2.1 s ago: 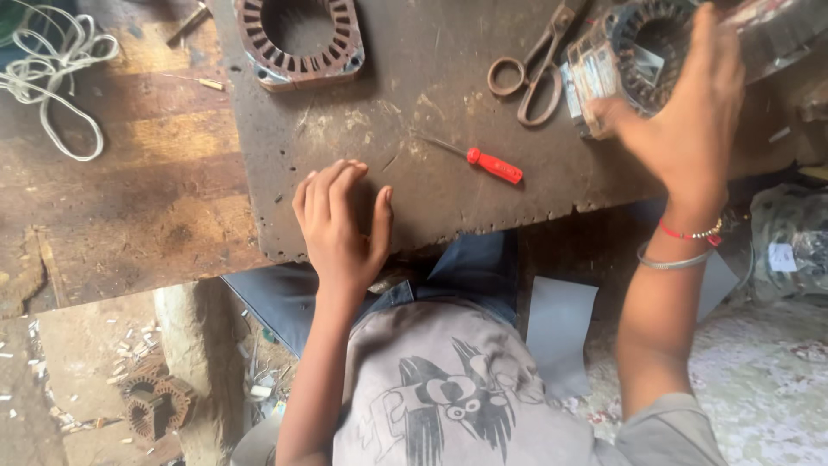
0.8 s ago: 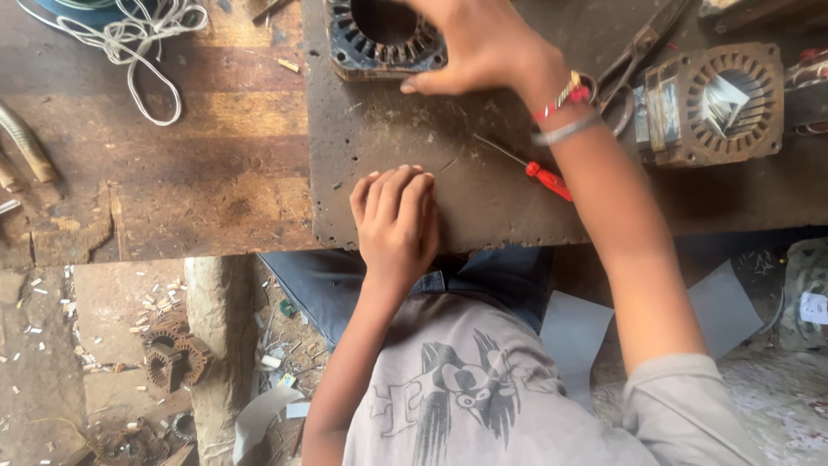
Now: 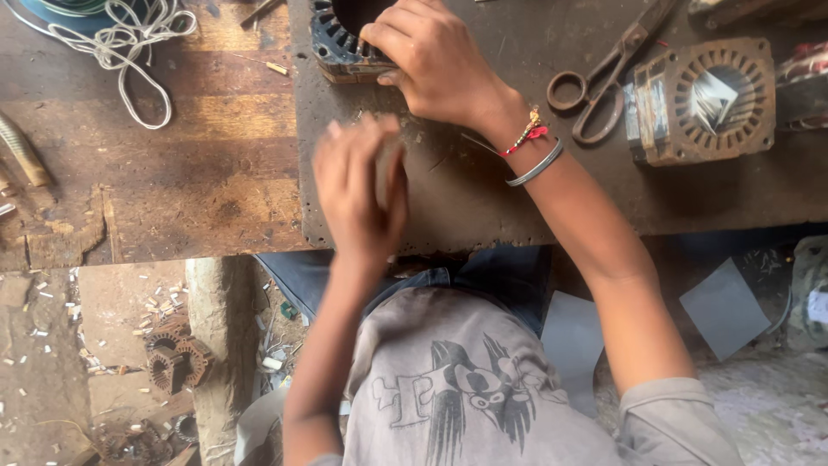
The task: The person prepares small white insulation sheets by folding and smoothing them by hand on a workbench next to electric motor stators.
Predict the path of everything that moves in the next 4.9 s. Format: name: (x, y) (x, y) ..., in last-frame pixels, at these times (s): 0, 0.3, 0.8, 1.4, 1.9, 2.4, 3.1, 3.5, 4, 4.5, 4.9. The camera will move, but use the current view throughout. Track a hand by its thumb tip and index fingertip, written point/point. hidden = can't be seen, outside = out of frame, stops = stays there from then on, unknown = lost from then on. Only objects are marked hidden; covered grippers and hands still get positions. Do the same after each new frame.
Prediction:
dark blue motor stator: (362, 26) (365, 15) (378, 46) stops
red-handled screwdriver: (498, 153) (498, 153) (498, 153) (550, 151) (532, 143) (520, 140) (448, 147) (463, 151) (651, 171) (629, 142) (612, 119)
rusty metal scissors: (605, 73) (605, 73) (605, 73) (605, 73) (605, 73) (605, 73) (605, 73) (605, 73) (605, 73) (605, 73) (593, 60)
stack of white insulation sheets: (712, 98) (712, 98) hidden hidden (730, 87) (754, 80) (527, 93) (536, 100) (549, 95) (525, 103) (522, 102)
left hand: (396, 148)/(386, 122) (409, 63)/(383, 4) (448, 138)/(435, 89) (491, 198)/(504, 155) (467, 174)/(487, 147) (461, 162)/(474, 144) (412, 169)/(405, 165) (425, 171)/(422, 165) (559, 155)/(583, 86) (517, 144)/(530, 106) (512, 147)/(527, 109)
right hand: (378, 70)/(362, 36) (633, 80)/(647, 57) (675, 87)/(687, 108) (695, 65)/(708, 97) (713, 90)/(709, 69) (785, 97)/(805, 129) (516, 123)/(527, 85) (554, 129)/(584, 87) (649, 190)/(665, 196) (585, 124)/(620, 85) (595, 125)/(584, 108)

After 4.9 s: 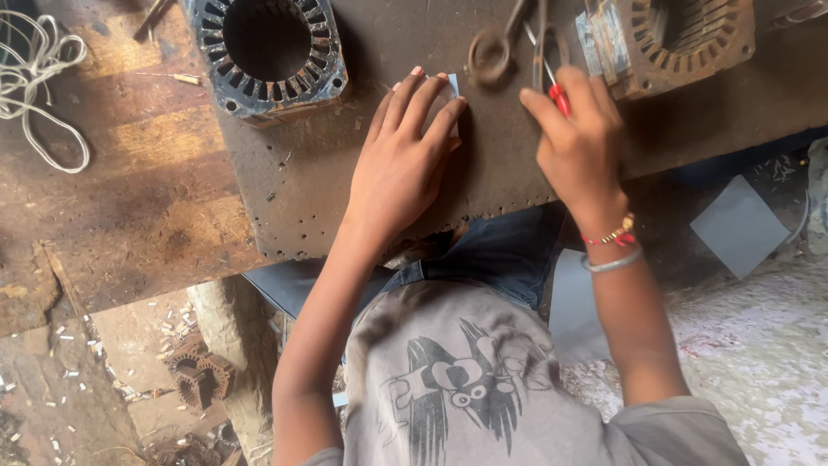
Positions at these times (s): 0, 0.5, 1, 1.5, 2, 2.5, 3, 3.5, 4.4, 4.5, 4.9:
red-handled screwdriver: (556, 92) (570, 95) (577, 105) stops
rusty metal scissors: (524, 28) (524, 57) stops
folded white insulation template: hidden hidden (468, 123) (498, 112) (520, 96) (515, 99) (374, 129) (424, 173) (426, 184) stops
small white insulation sheet: hidden hidden hidden hidden hidden hidden (357, 171) (413, 174) (420, 185) stops
left hand: (451, 142)/(458, 97) (460, 151)/(446, 86) (451, 148)/(461, 73) (466, 143)/(463, 80) (478, 128)/(466, 92) (451, 75)/(436, 70) (350, 189)/(331, 190) (415, 184)/(393, 156) (410, 190)/(402, 169) (411, 189)/(404, 172) (410, 189)/(406, 176)
right hand: (539, 100)/(522, 85) (536, 100)/(535, 83) (479, 122)/(483, 119) (513, 106)/(518, 104) (534, 97)/(542, 88) (526, 100)/(535, 90) (390, 127)/(378, 118) (443, 169)/(437, 161) (432, 183)/(430, 165) (433, 184)/(431, 166) (438, 185)/(438, 173)

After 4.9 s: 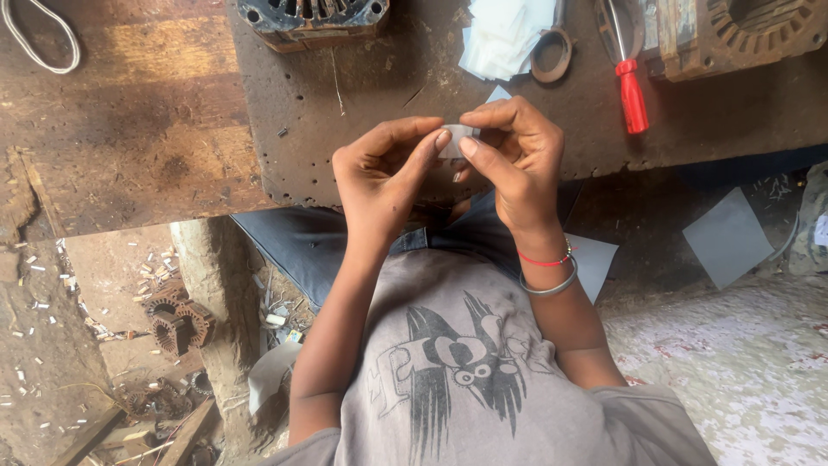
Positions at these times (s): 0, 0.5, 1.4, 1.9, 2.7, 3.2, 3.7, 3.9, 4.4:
folded white insulation template: (461, 140) (462, 147) (468, 150) (463, 139) (532, 84) (541, 179) (565, 86) (559, 119) (567, 101)
small white insulation sheet: (455, 140) (457, 147) (462, 145) (456, 134) outside stops
small white insulation sheet: (499, 96) (499, 96) (499, 96) (499, 96) (499, 96) (499, 96) (499, 96) (499, 96) (476, 184)
left hand: (438, 138)/(434, 123) (440, 147)/(437, 131) (443, 153)/(440, 142) (441, 146)/(434, 115) (303, 150)/(294, 149) (336, 221)/(311, 207) (344, 254)/(291, 239) (499, 252)/(519, 230) (469, 228)/(502, 182)
right hand: (468, 137)/(471, 123) (472, 144)/(472, 135) (489, 143)/(472, 134) (465, 142)/(465, 119) (539, 82)/(545, 67) (545, 174)/(551, 159) (570, 84)/(581, 68) (572, 103)/(582, 88) (578, 92)/(588, 74)

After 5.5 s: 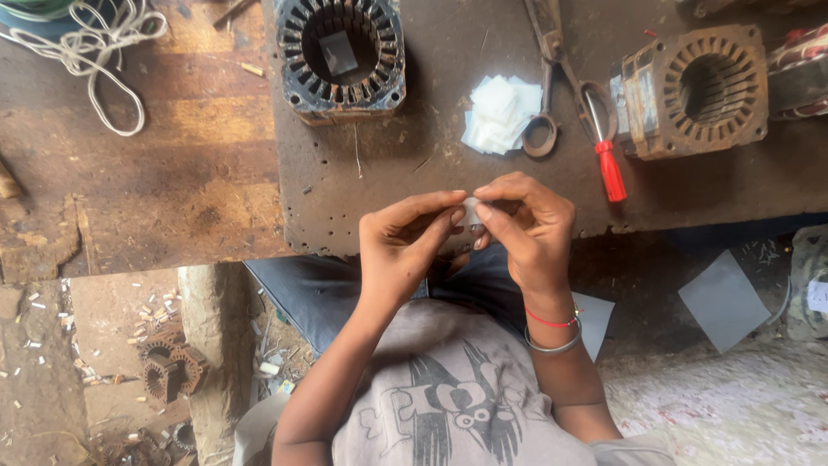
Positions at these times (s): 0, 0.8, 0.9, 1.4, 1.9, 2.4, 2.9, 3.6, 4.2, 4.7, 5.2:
folded white insulation template: (474, 212) (477, 217) (477, 215) (470, 205) (479, 194) (534, 166) (528, 166) (482, 210) (480, 220) (465, 209) (459, 218)
small white insulation sheet: (470, 212) (472, 217) (472, 215) (465, 205) (471, 195) (347, 64) (347, 64) hidden hidden hidden hidden
small white insulation sheet: hidden hidden hidden hidden hidden hidden (476, 105) (477, 210) (476, 221) (460, 212) (455, 218)
left hand: (454, 215)/(457, 194) (452, 223)/(458, 203) (453, 225)/(459, 206) (450, 208)/(448, 196) (450, 196)/(450, 176) (460, 111)/(475, 76) (459, 138)/(471, 100) (467, 217)/(469, 194) (461, 226)/(466, 207) (444, 213)/(446, 197) (439, 227)/(444, 205)
right hand: (483, 207)/(481, 196) (485, 209)/(484, 205) (484, 210)/(482, 206) (480, 196)/(464, 189) (484, 183)/(482, 173) (534, 154)/(538, 142) (530, 161)/(540, 156) (494, 208)/(494, 194) (488, 218)/(491, 203) (471, 204)/(467, 192) (471, 208)/(472, 204)

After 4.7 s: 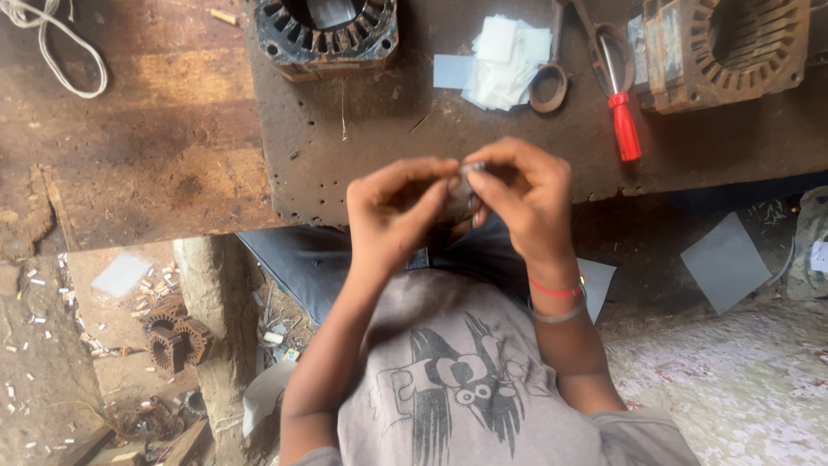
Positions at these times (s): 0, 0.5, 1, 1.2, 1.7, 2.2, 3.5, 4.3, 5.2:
folded white insulation template: (468, 179) (462, 189) (473, 198) (472, 197) (472, 199) (471, 149) (503, 169) (490, 194) (477, 188)
small white insulation sheet: (463, 183) (458, 189) (468, 198) (467, 196) (468, 198) (458, 148) hidden hidden hidden
small white insulation sheet: (453, 71) (453, 71) (453, 71) (453, 71) (453, 71) (453, 71) (501, 170) (491, 194) (478, 189)
left hand: (446, 183)/(448, 165) (440, 199)/(446, 175) (453, 201)/(448, 190) (453, 201)/(447, 190) (456, 205)/(451, 194) (430, 159)/(428, 134) (479, 179)/(483, 155) (470, 200)/(468, 182) (458, 192)/(455, 177)
right hand: (475, 174)/(472, 160) (476, 178)/(477, 174) (497, 187)/(476, 186) (488, 190)/(474, 190) (479, 199)/(479, 195) (481, 149)/(478, 140) (497, 175)/(512, 144) (500, 190)/(504, 176) (489, 185)/(483, 178)

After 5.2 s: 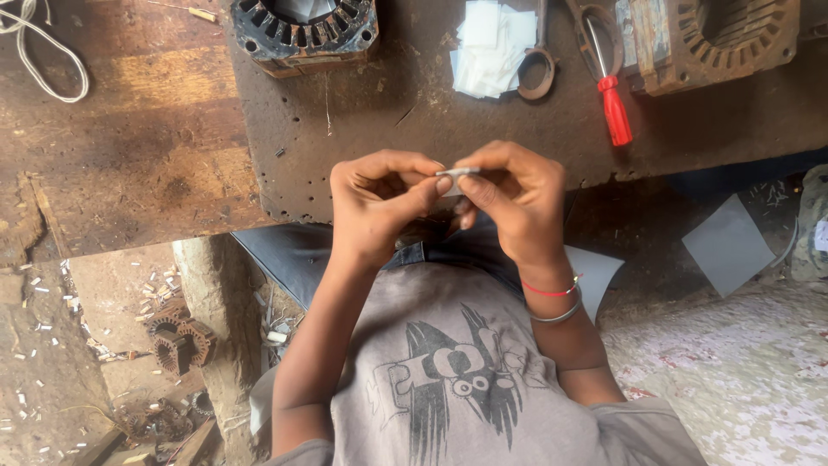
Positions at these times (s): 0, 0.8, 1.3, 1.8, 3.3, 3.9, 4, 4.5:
stack of white insulation sheets: (492, 49) (492, 49) (502, 40) outside (446, 15) stops
folded white insulation template: (458, 180) (460, 152) (554, 103) (551, 105) (466, 175) (470, 176) (470, 175) (467, 190)
small white insulation sheet: (453, 181) (448, 155) hidden hidden hidden hidden hidden hidden
left hand: (440, 185)/(436, 171) (421, 160)/(415, 136) (494, 103)/(512, 26) (451, 48)/outside (443, 184)/(447, 159) (445, 184)/(447, 161) (445, 183)/(448, 162) (444, 194)/(446, 177)
right hand: (469, 176)/(463, 170) (464, 153)/(461, 146) (564, 93)/(566, 83) (556, 96)/(559, 86) (471, 179)/(479, 158) (477, 175)/(479, 153) (477, 176)/(480, 153) (474, 185)/(477, 182)

